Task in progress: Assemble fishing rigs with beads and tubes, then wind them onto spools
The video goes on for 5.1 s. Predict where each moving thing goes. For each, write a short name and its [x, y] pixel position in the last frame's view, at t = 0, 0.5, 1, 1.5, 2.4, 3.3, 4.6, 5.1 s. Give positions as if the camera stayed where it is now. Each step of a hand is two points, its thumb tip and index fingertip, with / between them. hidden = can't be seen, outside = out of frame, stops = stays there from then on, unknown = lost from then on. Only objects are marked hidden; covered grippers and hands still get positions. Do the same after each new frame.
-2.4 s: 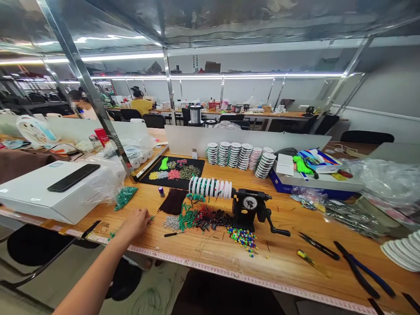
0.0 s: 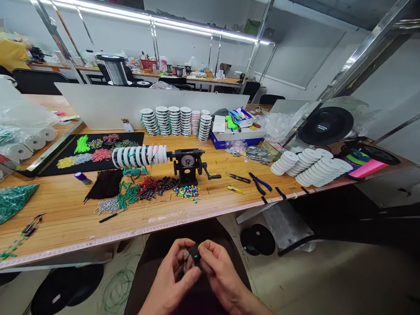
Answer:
small bunch of green beads on wire loops: [186, 258] [187, 260] [177, 253] [174, 252] [160, 256] [158, 258] [175, 262] [180, 259]
thin fishing line with green beads: [196, 256] [196, 254] [192, 248] [192, 250] [186, 245] [186, 249] [185, 255] [189, 256]
left hand: [199, 262]/[196, 248] [196, 259]/[193, 268] [189, 247]/[190, 252] [194, 247]/[188, 260] [183, 250]/[182, 257] [182, 252]/[183, 249] [185, 258]/[175, 273] [193, 261]/[189, 269]
right hand: [200, 247]/[200, 254] [200, 245]/[198, 253] [199, 252]/[193, 255] [196, 252]/[194, 255] [198, 252]/[188, 248] [188, 257]/[182, 251] [186, 252]/[184, 257] [188, 249]/[189, 259]

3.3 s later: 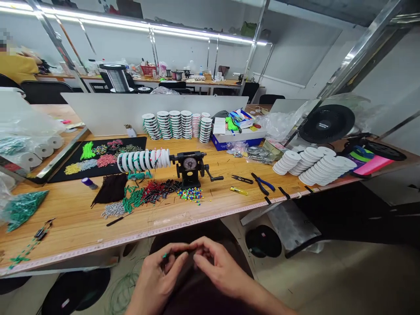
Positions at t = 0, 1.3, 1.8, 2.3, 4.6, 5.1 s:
small bunch of green beads on wire loops: [165, 259] [181, 263] [186, 260] [168, 263] [123, 189] [119, 190]
left hand: [187, 252]/[189, 250] [190, 258]/[182, 273] [199, 261]/[195, 270] [193, 256]/[192, 267] [132, 189]/[127, 191] [135, 183]/[129, 189]
right hand: [194, 258]/[187, 252] [191, 253]/[190, 258] [194, 250]/[195, 259] [191, 256]/[188, 250] unknown

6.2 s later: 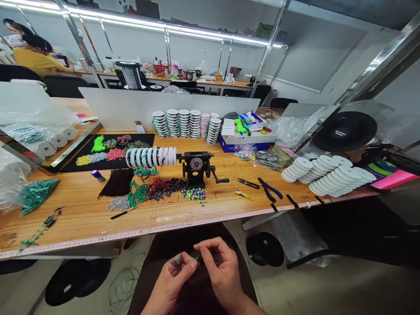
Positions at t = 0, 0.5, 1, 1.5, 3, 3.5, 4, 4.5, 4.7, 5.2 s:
small bunch of green beads on wire loops: [177, 262] [178, 261] [179, 262] [176, 268] [188, 260] [179, 264] [179, 266] stops
left hand: [196, 261]/[189, 274] [200, 260]/[191, 274] [201, 260]/[192, 274] [198, 265]/[197, 268] [198, 259]/[195, 272] [191, 254]/[184, 270] [193, 256]/[187, 273] stops
right hand: [202, 248]/[198, 253] [206, 259]/[206, 267] [205, 258]/[205, 267] [198, 253]/[199, 262] [194, 256]/[194, 265] [197, 258]/[197, 266] [198, 255]/[197, 259] [198, 253]/[197, 255] [197, 257]/[196, 259] [199, 252]/[198, 256]

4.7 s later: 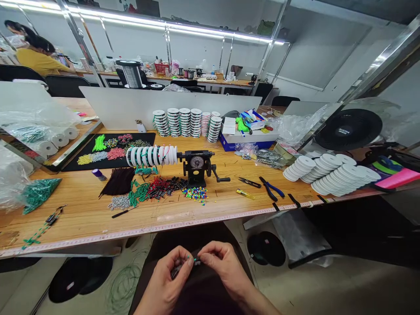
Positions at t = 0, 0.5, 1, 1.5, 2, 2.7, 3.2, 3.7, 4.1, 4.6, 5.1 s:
small bunch of green beads on wire loops: [180, 266] [180, 268] [180, 268] [185, 270] [184, 270] [174, 263] [172, 264] [182, 261] [185, 264] [188, 267] [184, 272]
thin fishing line with green beads: [196, 260] [198, 261] [197, 262] [199, 260] [198, 261] [194, 257] [193, 257] [195, 250] [196, 262] [192, 263] [192, 273]
left hand: [195, 255]/[190, 271] [196, 256]/[190, 272] [197, 257]/[190, 272] [203, 259]/[196, 273] [207, 274]/[201, 259] [196, 257]/[192, 269] [192, 261]/[190, 272] [188, 255]/[187, 269] [192, 263]/[195, 278] [191, 270]/[192, 289] [195, 270]/[197, 295]
right hand: [198, 256]/[197, 258] [200, 252]/[199, 255] [195, 260]/[194, 262] [201, 254]/[201, 264] [204, 250]/[206, 262] [195, 264]/[191, 267] [197, 271]/[188, 254] [202, 242]/[199, 246] [197, 253]/[199, 258] [194, 259]/[191, 267] [191, 270]/[190, 275]

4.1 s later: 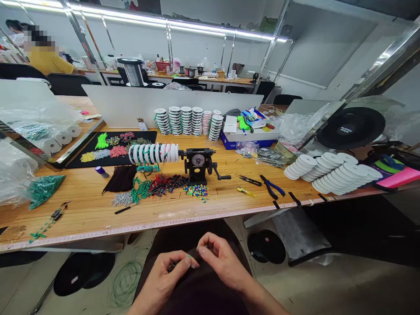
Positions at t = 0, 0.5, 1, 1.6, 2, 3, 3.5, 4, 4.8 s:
small bunch of green beads on wire loops: [186, 258] [189, 261] [185, 265] [181, 269] [155, 285] outside hidden hidden hidden
thin fishing line with green beads: [197, 256] [193, 257] [193, 266] [199, 259] [231, 262] hidden hidden hidden [199, 273]
dark brown cloth: [197, 267] [197, 267] [197, 267] [197, 267] [197, 267] [197, 267] [197, 267] [197, 267] [200, 258]
left hand: [193, 257]/[196, 271] [192, 263]/[193, 282] [196, 264]/[198, 287] [200, 264]/[196, 271] [195, 289]/[188, 300] [106, 287]/[119, 291] unknown
right hand: [198, 248]/[200, 253] [195, 253]/[193, 261] [193, 264]/[191, 268] [200, 251]/[199, 257] [199, 288]/[193, 292] [186, 307]/[188, 299] unknown

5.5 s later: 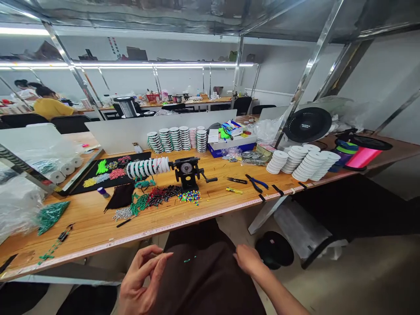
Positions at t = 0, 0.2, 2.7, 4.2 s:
large bunch of green beads on wire loops: [142, 185] [142, 185] [139, 240] [176, 261]
left hand: [167, 263]/[172, 257] [181, 266]/[188, 259] [134, 234]/[142, 238] [176, 261]/[178, 269]
right hand: [232, 253]/[232, 257] [225, 254]/[220, 258] [174, 273]/[173, 267] [171, 282]/[180, 267]

